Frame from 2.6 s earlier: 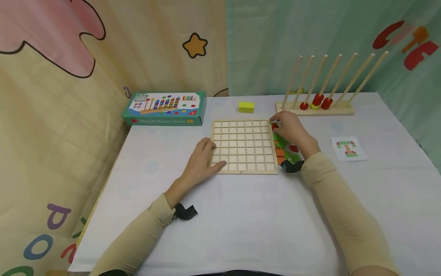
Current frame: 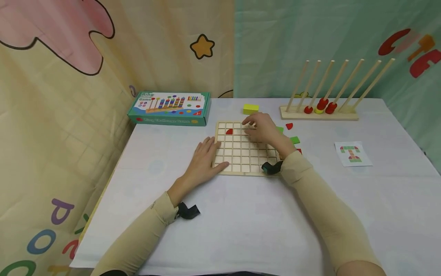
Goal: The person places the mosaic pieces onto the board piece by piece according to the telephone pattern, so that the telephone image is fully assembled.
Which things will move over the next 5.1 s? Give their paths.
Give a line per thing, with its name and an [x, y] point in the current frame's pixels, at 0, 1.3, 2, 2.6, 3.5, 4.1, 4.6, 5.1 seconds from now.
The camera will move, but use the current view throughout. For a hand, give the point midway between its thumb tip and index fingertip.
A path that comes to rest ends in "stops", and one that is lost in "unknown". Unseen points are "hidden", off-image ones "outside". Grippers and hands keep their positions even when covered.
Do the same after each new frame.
red quarter-circle tile: [289, 126] [290, 126] [286, 123] [262, 130] stops
right hand: [242, 127] [288, 127] [285, 124] [262, 131] [258, 130] [276, 123] [279, 128] [272, 130]

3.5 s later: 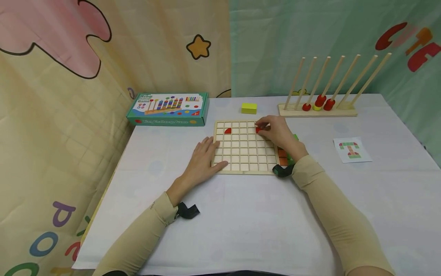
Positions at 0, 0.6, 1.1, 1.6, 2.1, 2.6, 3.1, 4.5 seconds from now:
green square tile: [277, 128] [277, 128] [278, 127] [271, 127] [262, 136] stops
right hand: [256, 129] [274, 122] [278, 126] [270, 128] [261, 137] [259, 137] [258, 135] [293, 133]

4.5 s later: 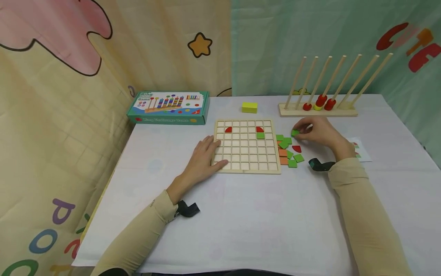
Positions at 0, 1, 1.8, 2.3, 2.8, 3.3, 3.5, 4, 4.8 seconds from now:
green square tile: [295, 133] [232, 133] [227, 136] stops
right hand: [294, 133] [229, 134] [225, 136] [225, 138] [233, 136] [267, 131] [276, 133] [281, 139] [282, 137]

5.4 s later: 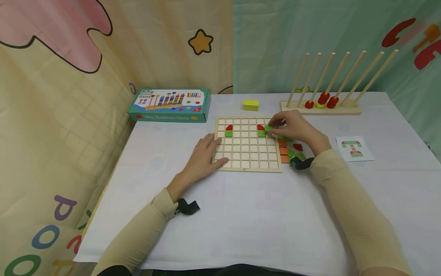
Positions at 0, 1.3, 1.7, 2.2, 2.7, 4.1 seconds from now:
green square tile: [269, 130] [237, 128] stops
green square tile: [289, 139] [289, 139] [289, 139] [289, 139] [288, 137] [244, 127]
right hand: [269, 130] [236, 129] [257, 129] [283, 133] [289, 137] [243, 127]

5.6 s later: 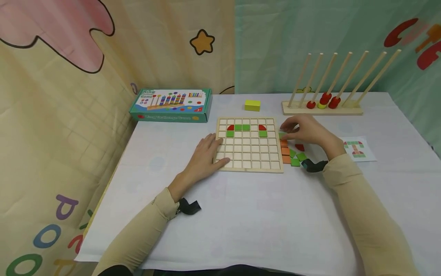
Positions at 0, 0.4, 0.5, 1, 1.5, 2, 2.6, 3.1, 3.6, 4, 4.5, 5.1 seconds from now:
green square tile: [283, 135] [283, 136] [283, 135] [273, 123] [256, 123] [254, 127] stops
orange square tile: [284, 143] [284, 143] [284, 143] [284, 143] [284, 143] [284, 143] [284, 143] [284, 142] [284, 141] [283, 139] [263, 128] [246, 133]
right hand: [281, 134] [283, 136] [284, 135] [273, 121] [256, 121] [253, 125] [265, 127] [280, 139] [283, 141] [283, 138] [264, 126] [245, 131]

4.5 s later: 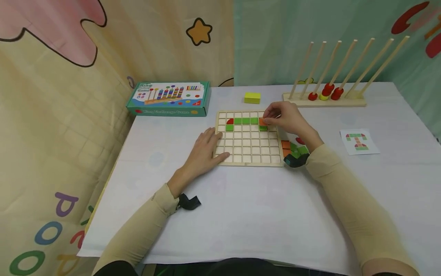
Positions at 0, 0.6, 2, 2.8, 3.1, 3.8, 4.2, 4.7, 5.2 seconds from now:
orange square tile: [263, 122] [245, 127] stops
orange square tile: [285, 145] [285, 145] [285, 145] [285, 141] [284, 138] [252, 133] [247, 135] stops
right hand: [264, 120] [244, 125] [285, 133] [285, 141] [282, 137] [250, 134] [245, 136] [244, 136] [244, 132]

